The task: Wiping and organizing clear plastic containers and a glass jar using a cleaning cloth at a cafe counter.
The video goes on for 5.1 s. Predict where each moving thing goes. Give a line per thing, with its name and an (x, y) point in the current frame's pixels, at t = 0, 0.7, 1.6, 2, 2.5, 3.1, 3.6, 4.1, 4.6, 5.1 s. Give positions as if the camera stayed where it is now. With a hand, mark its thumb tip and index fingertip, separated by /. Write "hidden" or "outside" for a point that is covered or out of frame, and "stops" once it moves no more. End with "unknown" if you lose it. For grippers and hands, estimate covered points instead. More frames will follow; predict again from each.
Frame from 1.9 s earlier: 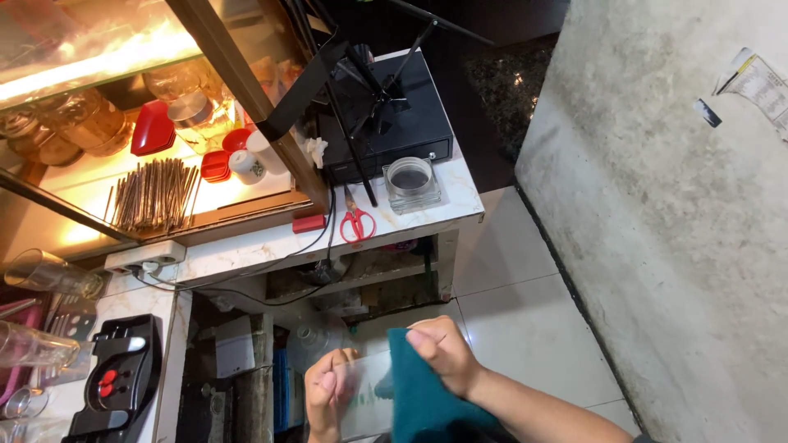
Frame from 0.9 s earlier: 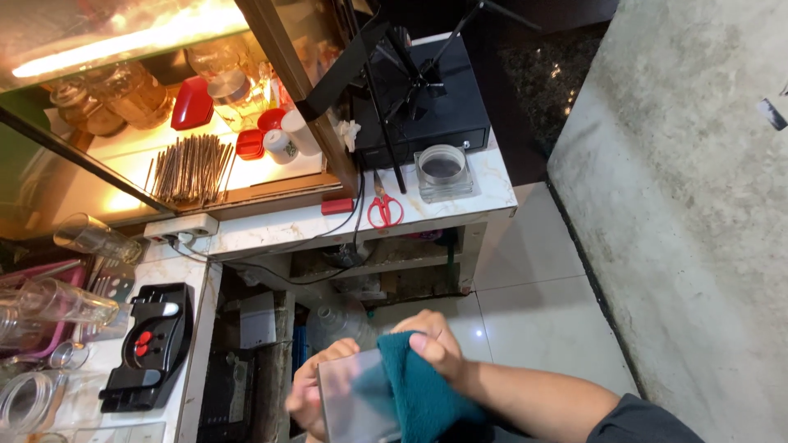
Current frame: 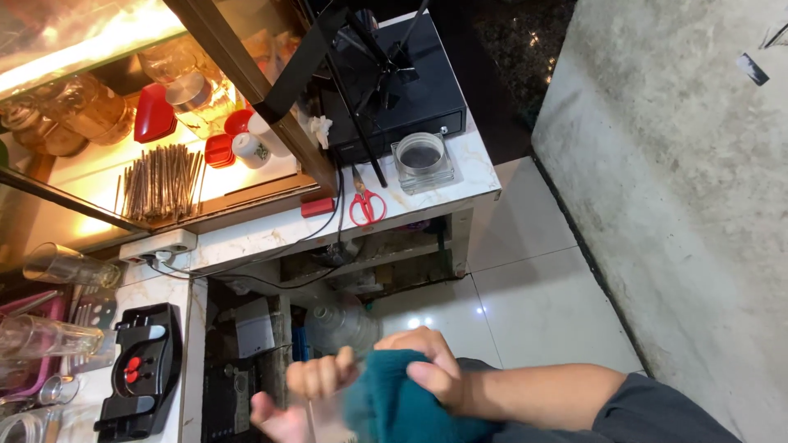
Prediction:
teal cleaning cloth: (392, 400) (401, 402) (395, 382) (368, 397) (309, 316) outside outside (247, 420) (300, 380) (264, 412)
clear square plastic container: (339, 406) (339, 397) (362, 358) (330, 419) outside outside outside outside outside outside
left hand: (254, 401)/(300, 401) (296, 417)/(318, 402) (362, 390)/(353, 330) (281, 436)/(331, 358) outside/(223, 417) outside outside outside outside outside
right hand: (414, 376)/(397, 385) (401, 391)/(409, 370) (419, 396)/(416, 367) (405, 406)/(378, 379) (284, 350)/(277, 350) outside outside outside/(225, 441) (341, 416)/(336, 407) outside

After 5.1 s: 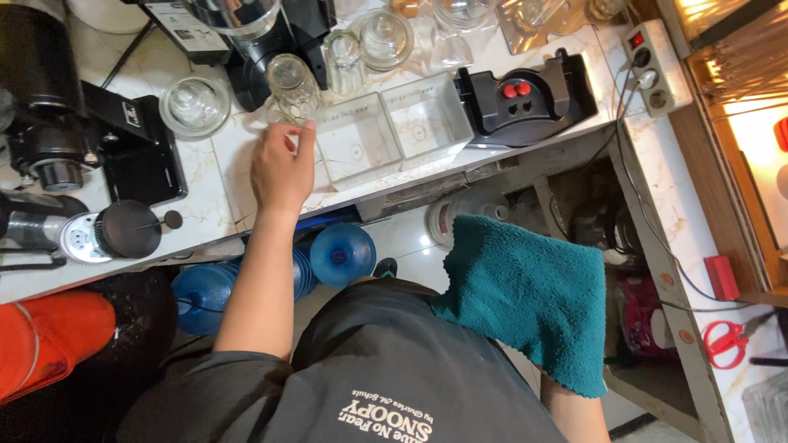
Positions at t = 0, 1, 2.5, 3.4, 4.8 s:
teal cleaning cloth: (527, 293) (501, 291) (646, 333) (509, 285) (493, 175)
round metal jar lid: outside outside outside (580, 257) (657, 174)
left hand: (312, 128)/(297, 134) (454, 262)/(464, 251) (673, 355)/(653, 326) (529, 280)/(522, 252) (483, 169)/(472, 156)
right hand: (504, 362)/(492, 333) (564, 314)/(557, 298) outside (613, 292)/(624, 280) (527, 201)/(526, 201)

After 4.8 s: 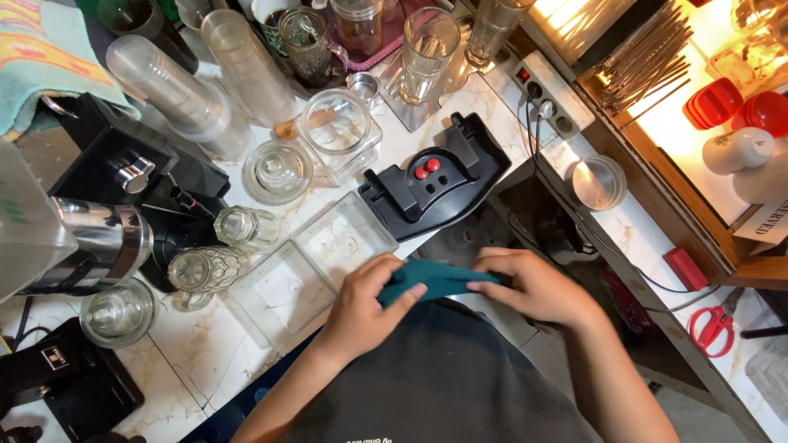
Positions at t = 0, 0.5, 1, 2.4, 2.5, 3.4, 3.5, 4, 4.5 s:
teal cleaning cloth: (433, 281) (519, 300) (570, 298) outside outside outside outside outside outside
square glass jar: (340, 135) (340, 135) (345, 124) outside outside outside outside outside outside
left hand: (420, 289)/(406, 273) (442, 250)/(427, 223) (361, 154)/(344, 125) outside outside/(671, 430) outside outside outside outside
right hand: (475, 292)/(475, 286) (582, 321)/(586, 321) (669, 334)/(673, 328) outside outside outside outside outside outside

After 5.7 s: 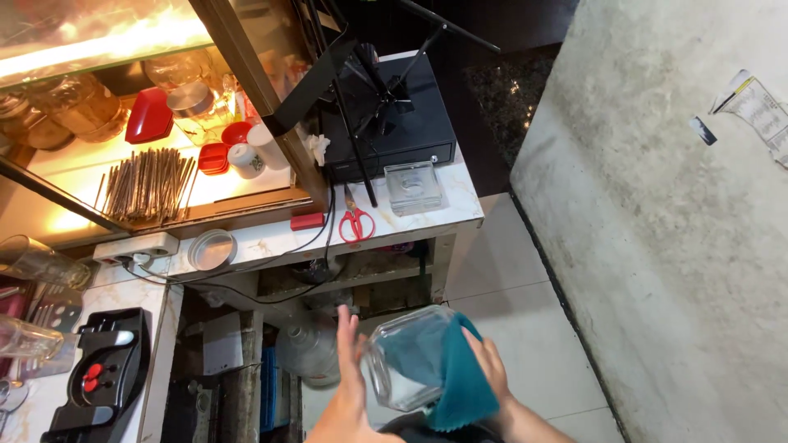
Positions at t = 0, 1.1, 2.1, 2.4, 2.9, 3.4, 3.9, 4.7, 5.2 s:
teal cleaning cloth: (453, 373) (417, 384) (392, 400) (386, 365) (255, 363) (300, 330) (200, 391) (274, 370) (289, 402)
square glass jar: (412, 359) (388, 373) (347, 375) (329, 376) (234, 336) (173, 339) (210, 363) (256, 365) (268, 356)
left hand: (409, 434)/(368, 340) (360, 414)/(349, 338) (328, 417)/(321, 340) (324, 431)/(295, 352) (179, 358)/(221, 301) (166, 390)/(141, 311) (183, 391)/(214, 316) (200, 391)/(230, 308) (234, 370)/(249, 305)
right hand: (455, 351)/(449, 331) (450, 375)/(437, 349) (395, 389)/(377, 384) (376, 329)/(361, 330) (269, 356)/(271, 342) (309, 303)/(286, 309) (190, 387)/(178, 377) (255, 357)/(245, 363) (256, 390)/(263, 377)

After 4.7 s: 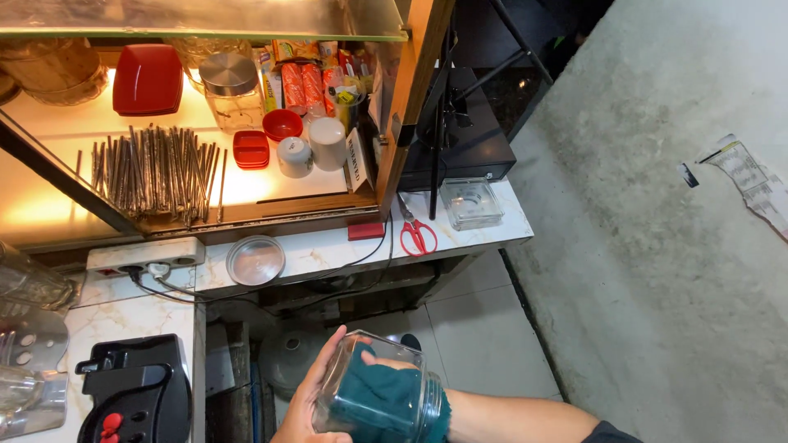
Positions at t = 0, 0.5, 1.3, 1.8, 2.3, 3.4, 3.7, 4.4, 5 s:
teal cleaning cloth: (384, 396) (409, 429) (373, 410) (391, 394) (410, 377) (470, 326) (454, 351) (419, 386) (381, 389)
square glass jar: (379, 394) (385, 381) (370, 382) (387, 411) (400, 348) (464, 307) (432, 335) (419, 369) (387, 366)
left hand: (354, 433)/(341, 331) (376, 403)/(353, 325) (355, 418)/(337, 342) (325, 433)/(363, 354) (340, 397)/(340, 337) (380, 328)/(377, 308) (390, 310)/(386, 293) (387, 336)/(397, 319) (352, 365)/(347, 320)
right hand: (362, 383)/(342, 389) (366, 420)/(372, 404) (347, 411)/(349, 396) (395, 380)/(359, 376) (389, 357)/(392, 354) (428, 326)/(424, 299) (432, 342)/(407, 312) (415, 385)/(393, 363) (383, 403)/(371, 368)

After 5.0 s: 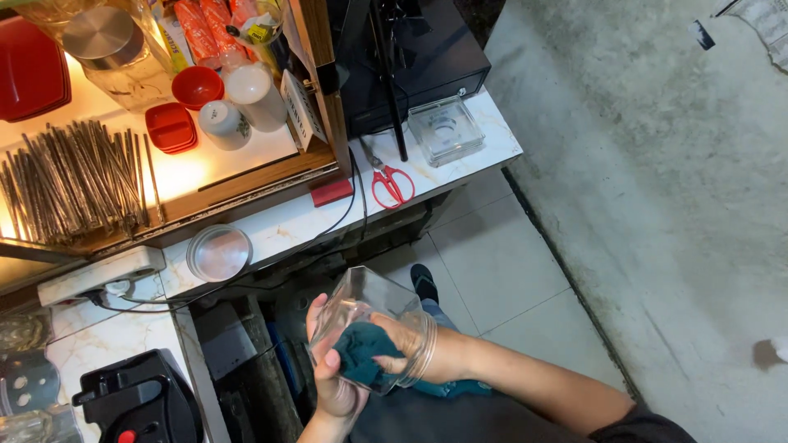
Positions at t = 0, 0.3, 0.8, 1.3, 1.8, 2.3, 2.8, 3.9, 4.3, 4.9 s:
teal cleaning cloth: (372, 354) (413, 317) (517, 176) (451, 38) (446, 52) stops
square glass jar: (372, 332) (282, 304) (333, 285) (392, 282) (401, 292) (388, 318) (279, 388) (282, 348) (376, 283) (417, 255)
round metal jar lid: (219, 253) (219, 253) (219, 253) (219, 253) (219, 253) (219, 253) (219, 253) (353, 311) (412, 254) (446, 232)
left hand: (329, 348)/(324, 293) (227, 336)/(255, 274) (285, 304)/(328, 259) (373, 308)/(374, 246) (377, 330)/(376, 270) (362, 365)/(359, 282) outside/(268, 357) (233, 375)/(274, 319) (337, 294)/(362, 265) (387, 261)/(406, 244)
right hand: (374, 369)/(358, 335) (435, 332)/(415, 311) (542, 146)/(510, 135) (490, 20)/(464, 9) (473, 61)/(484, 33) (490, 49)/(493, 31) (322, 277)/(309, 267) (368, 294)/(363, 292) (424, 237)/(408, 225) (459, 268)/(422, 226)

